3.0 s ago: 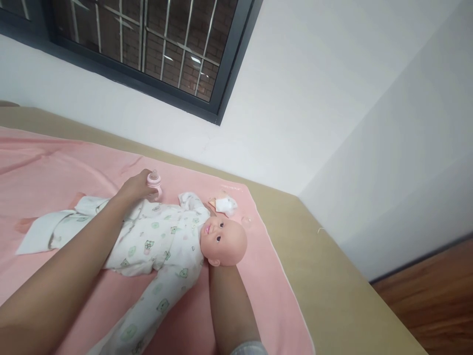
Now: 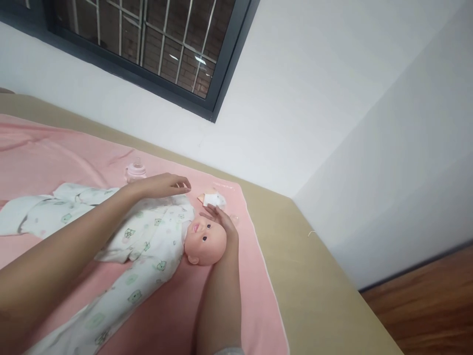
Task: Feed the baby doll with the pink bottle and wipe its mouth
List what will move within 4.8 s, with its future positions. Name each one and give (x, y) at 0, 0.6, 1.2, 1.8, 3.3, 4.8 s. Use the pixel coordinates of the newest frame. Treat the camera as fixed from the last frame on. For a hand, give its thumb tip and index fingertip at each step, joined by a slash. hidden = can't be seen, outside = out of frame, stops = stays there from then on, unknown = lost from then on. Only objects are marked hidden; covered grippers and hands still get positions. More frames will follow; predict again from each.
white tissue: (214, 200) (210, 198) (194, 208) (181, 226) (195, 215) (185, 221)
left hand: (190, 191)/(190, 192) (193, 199)/(203, 189) (197, 198)/(195, 194) (191, 228)/(194, 229) (192, 220)/(200, 224) (189, 226)/(196, 231)
right hand: (215, 206)/(209, 206) (225, 201)/(213, 200) (232, 204)/(222, 197) (218, 208)/(212, 204) stops

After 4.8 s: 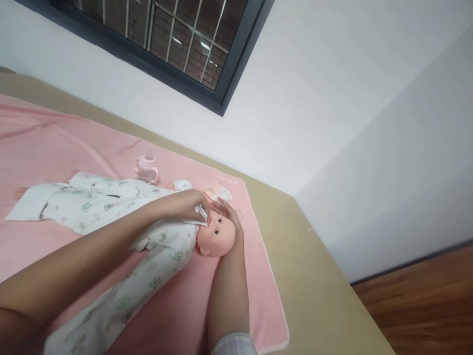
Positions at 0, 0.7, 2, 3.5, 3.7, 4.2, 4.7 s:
white tissue: (199, 215) (202, 212) (208, 212) (224, 195) stops
left hand: (203, 220)/(209, 225) (202, 216)/(208, 221) (204, 215)/(215, 222) (184, 162)/(183, 157) (181, 160)/(179, 156) (175, 158)/(174, 155) (161, 155)/(159, 150)
right hand: (224, 204)/(219, 201) (224, 204)/(219, 201) (223, 202)/(219, 200) (228, 199)/(231, 190) (233, 197)/(237, 188) (233, 200)/(232, 194) (241, 201)/(238, 194)

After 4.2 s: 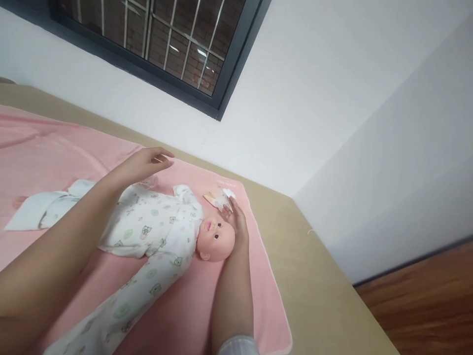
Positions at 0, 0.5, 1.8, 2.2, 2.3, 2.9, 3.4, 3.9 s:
pink baby bottle: (149, 182) (149, 182) (147, 172) (149, 174) (149, 174) (148, 168) (187, 176) (200, 185)
clear bottle cap: hidden hidden (241, 215) (241, 214) (241, 214) (241, 214) (245, 181) (228, 176)
left hand: (173, 163)/(173, 160) (160, 160)/(158, 156) (152, 180)/(147, 165) (156, 184)/(153, 173) (155, 185)/(153, 175) (155, 179)/(150, 162) (191, 186)/(192, 170) (202, 196)/(207, 175)
right hand: (233, 204)/(231, 198) (240, 205)/(237, 197) (235, 218)/(244, 209) (235, 218)/(244, 210) (236, 217)/(244, 209) (236, 215)/(246, 208) (241, 183)/(250, 177) (221, 178)/(233, 165)

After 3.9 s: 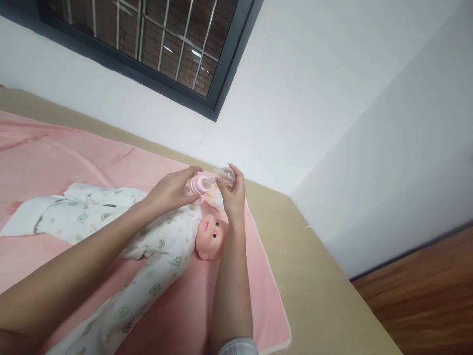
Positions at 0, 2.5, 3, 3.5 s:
pink baby bottle: (198, 184) (237, 205) (238, 208) (236, 210)
clear bottle cap: (225, 176) (244, 197) stops
left hand: (200, 197)/(204, 176) (153, 332)/(201, 296) unknown
right hand: (218, 178)/(229, 165) (234, 203)/(251, 192) (249, 216)/(250, 212) (237, 220)/(239, 219)

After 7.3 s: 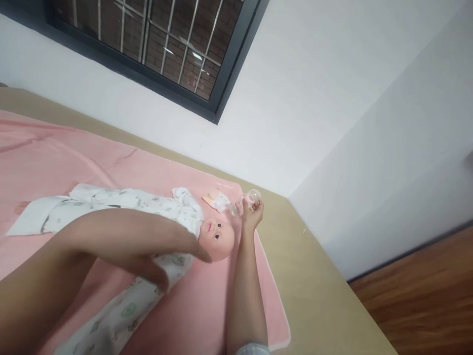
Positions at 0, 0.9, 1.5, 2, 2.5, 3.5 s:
pink baby bottle: (247, 204) (204, 184) (147, 159) (141, 166) (137, 173) (141, 178)
clear bottle cap: (254, 196) (223, 176) (255, 202) (246, 211) (238, 219) hidden
baby doll in white pajamas: (157, 209) (157, 209) (157, 209) (157, 209) (157, 209) (176, 242)
left hand: (177, 272)/(207, 253) (205, 197)/(208, 170) (151, 165)/(143, 145) unknown
right hand: (246, 200)/(258, 198) (207, 186)/(221, 175) (247, 202)/(256, 202) unknown

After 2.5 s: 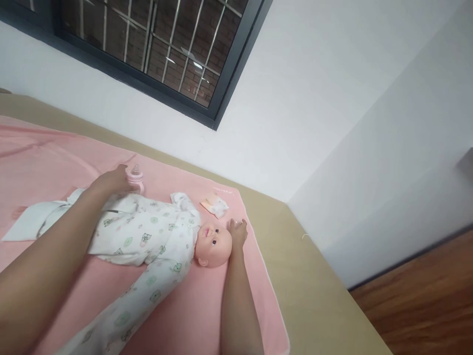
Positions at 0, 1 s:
baby doll in white pajamas: (152, 233) (161, 244)
left hand: (148, 187)/(124, 167) (236, 227)/(223, 235)

